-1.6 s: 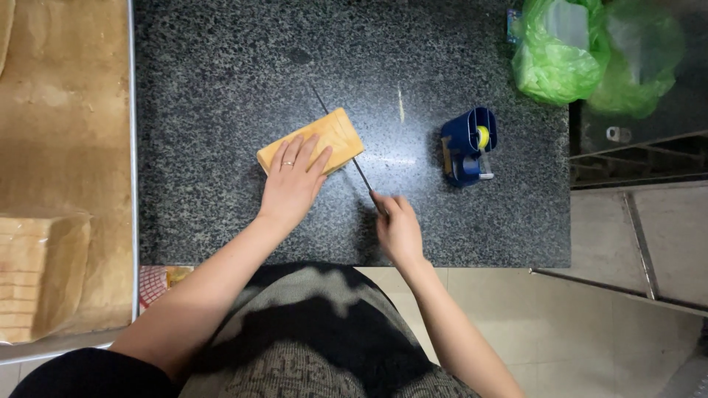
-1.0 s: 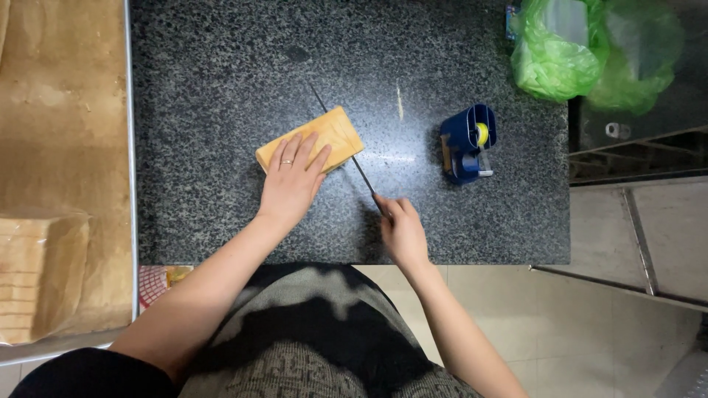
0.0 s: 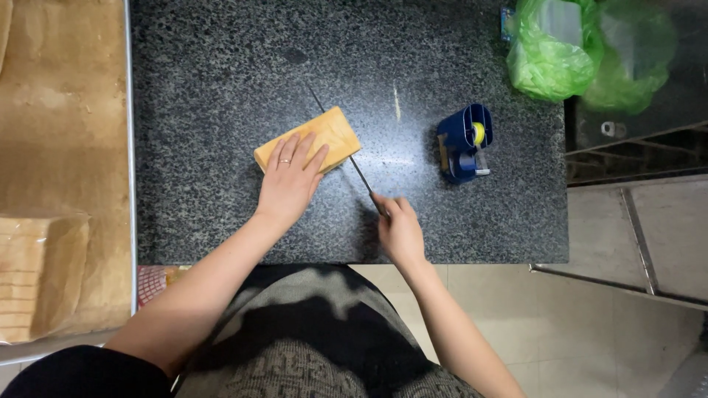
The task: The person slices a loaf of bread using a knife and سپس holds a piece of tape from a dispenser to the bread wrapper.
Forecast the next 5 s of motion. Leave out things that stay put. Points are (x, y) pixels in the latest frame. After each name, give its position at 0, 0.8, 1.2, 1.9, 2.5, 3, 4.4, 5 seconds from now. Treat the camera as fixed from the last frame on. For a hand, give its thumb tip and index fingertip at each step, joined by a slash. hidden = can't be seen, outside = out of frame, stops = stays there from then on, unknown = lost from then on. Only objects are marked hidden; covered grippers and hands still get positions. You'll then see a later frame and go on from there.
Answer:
long bread knife with a dark handle: (357, 168) (351, 159) (361, 177) (353, 162) (360, 173) hidden (354, 172) (342, 156)
left hand: (321, 175)/(326, 146) (319, 175)/(325, 146) (318, 176)/(324, 148) (324, 174)/(315, 131) (316, 177)/(324, 151) (371, 188)/(377, 174) (308, 175)/(305, 135) (308, 174)/(305, 136)
right hand: (384, 220)/(374, 195) (367, 192)/(358, 169) (386, 230)/(377, 207) (370, 198)/(359, 173) (386, 225)/(376, 199) (366, 199)/(365, 186) (381, 225)/(370, 201) (360, 189)/(350, 166)

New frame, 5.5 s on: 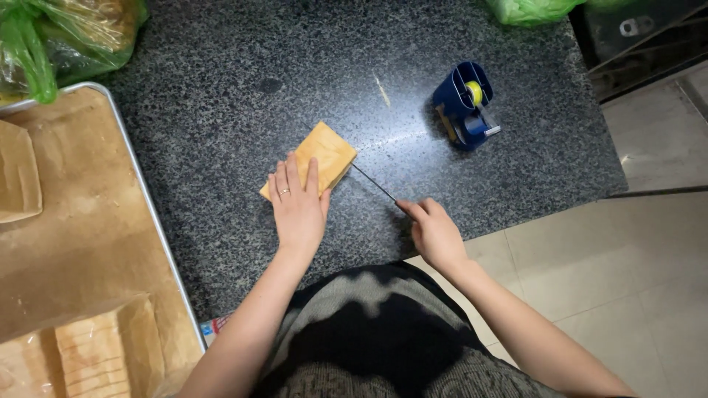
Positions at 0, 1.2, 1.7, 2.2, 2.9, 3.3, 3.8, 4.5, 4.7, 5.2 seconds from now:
long bread knife with a dark handle: (371, 180) (357, 168) (365, 176) (355, 167) (371, 181) (354, 166) (371, 182) (358, 168) (367, 177) (350, 162)
right hand: (417, 227)/(401, 205) (393, 203)/(377, 186) (413, 222)/(395, 202) (386, 195)/(367, 178) (420, 229)/(405, 211) (383, 194)/(366, 177) (418, 230)/(404, 210) (409, 221)/(396, 201) (412, 226)/(400, 206) (376, 192)/(362, 172)

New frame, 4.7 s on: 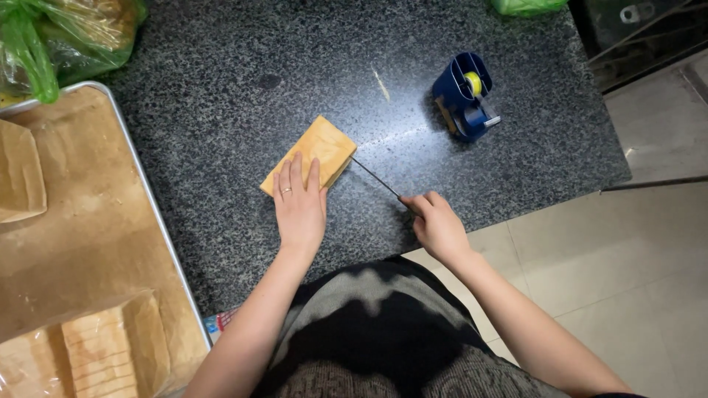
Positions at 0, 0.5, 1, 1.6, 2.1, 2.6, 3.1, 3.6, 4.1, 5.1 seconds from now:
long bread knife with a dark handle: (372, 174) (354, 159) (379, 179) (359, 163) (373, 178) (359, 166) (365, 170) (364, 171) (359, 164) (357, 164)
left hand: (327, 188)/(316, 161) (326, 190)/(315, 161) (334, 189)/(310, 152) (331, 189)/(304, 145) (321, 203)/(305, 175) stops
right hand: (418, 222)/(405, 202) (381, 188)/(366, 168) (423, 229)/(417, 207) (387, 195)/(379, 174) (412, 222)/(406, 203) (389, 199)/(380, 180) (403, 210)/(393, 191) (404, 211)/(393, 191) (387, 195)/(377, 177) (384, 191)/(371, 173)

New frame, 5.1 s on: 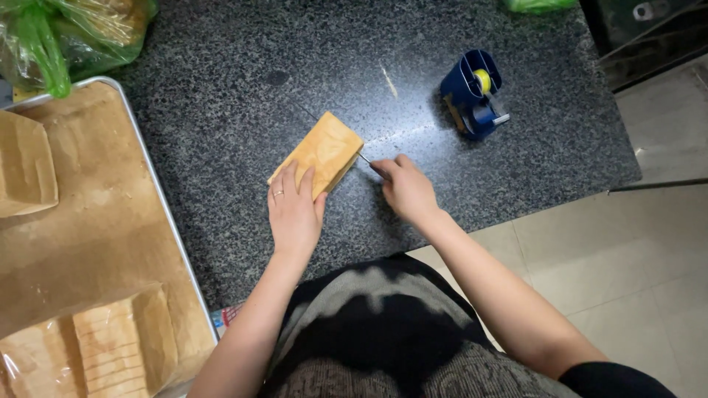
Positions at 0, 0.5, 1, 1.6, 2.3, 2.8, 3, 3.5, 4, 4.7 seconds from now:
long bread knife with a dark handle: (363, 157) (381, 173) (362, 156) (380, 171) (374, 167) (367, 162) (364, 158) (381, 175) (364, 158) (377, 171)
right hand: (389, 185)/(376, 166) (425, 222)/(415, 201) (384, 182)/(372, 161) (420, 218)/(413, 198) (409, 210)/(404, 190) (396, 199)/(390, 178) (384, 182)/(376, 161) (424, 224)/(421, 206) (386, 185)/(380, 167) (414, 215)/(413, 199)

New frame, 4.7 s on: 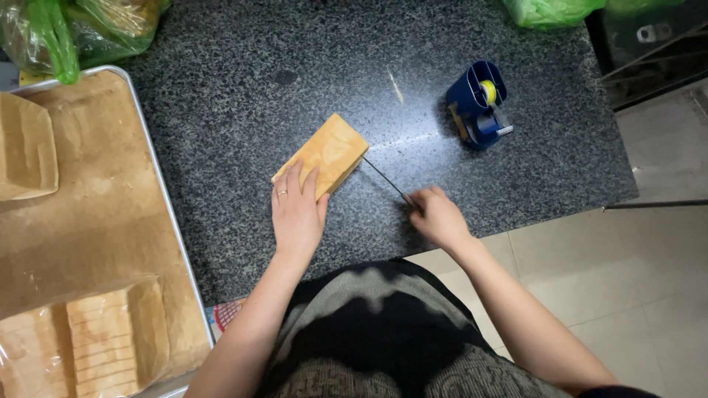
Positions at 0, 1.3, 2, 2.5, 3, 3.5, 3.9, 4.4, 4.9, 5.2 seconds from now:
long bread knife with a dark handle: (379, 172) (368, 159) (376, 169) (380, 172) (372, 166) (380, 172) (372, 165) (379, 172) (369, 164) (371, 165)
left hand: (328, 197)/(315, 171) (329, 198)/(317, 170) (329, 199)/(317, 171) (329, 198)/(318, 170) (328, 199)/(317, 170) (329, 198)/(317, 171) (328, 199)/(317, 170) (328, 200)/(317, 171) (335, 193)/(316, 163) (337, 190)/(313, 146)
right hand: (415, 218)/(413, 201) (387, 184)/(381, 167) (410, 211)/(409, 198) (418, 217)/(418, 203) (399, 201)/(399, 188) (418, 215)/(411, 198) (404, 202)/(399, 186) (416, 216)/(411, 200) (393, 197)/(389, 181) (398, 201)/(392, 183)

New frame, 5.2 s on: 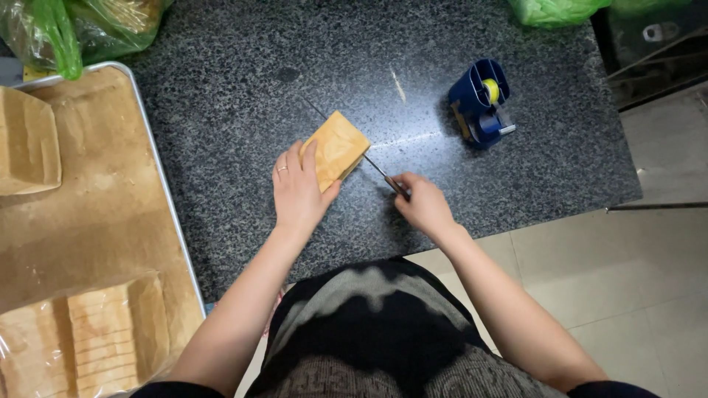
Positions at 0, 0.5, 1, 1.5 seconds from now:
left hand: (337, 187)/(314, 143) (336, 188)/(315, 143) (335, 189)/(316, 154) (328, 194)/(320, 174)

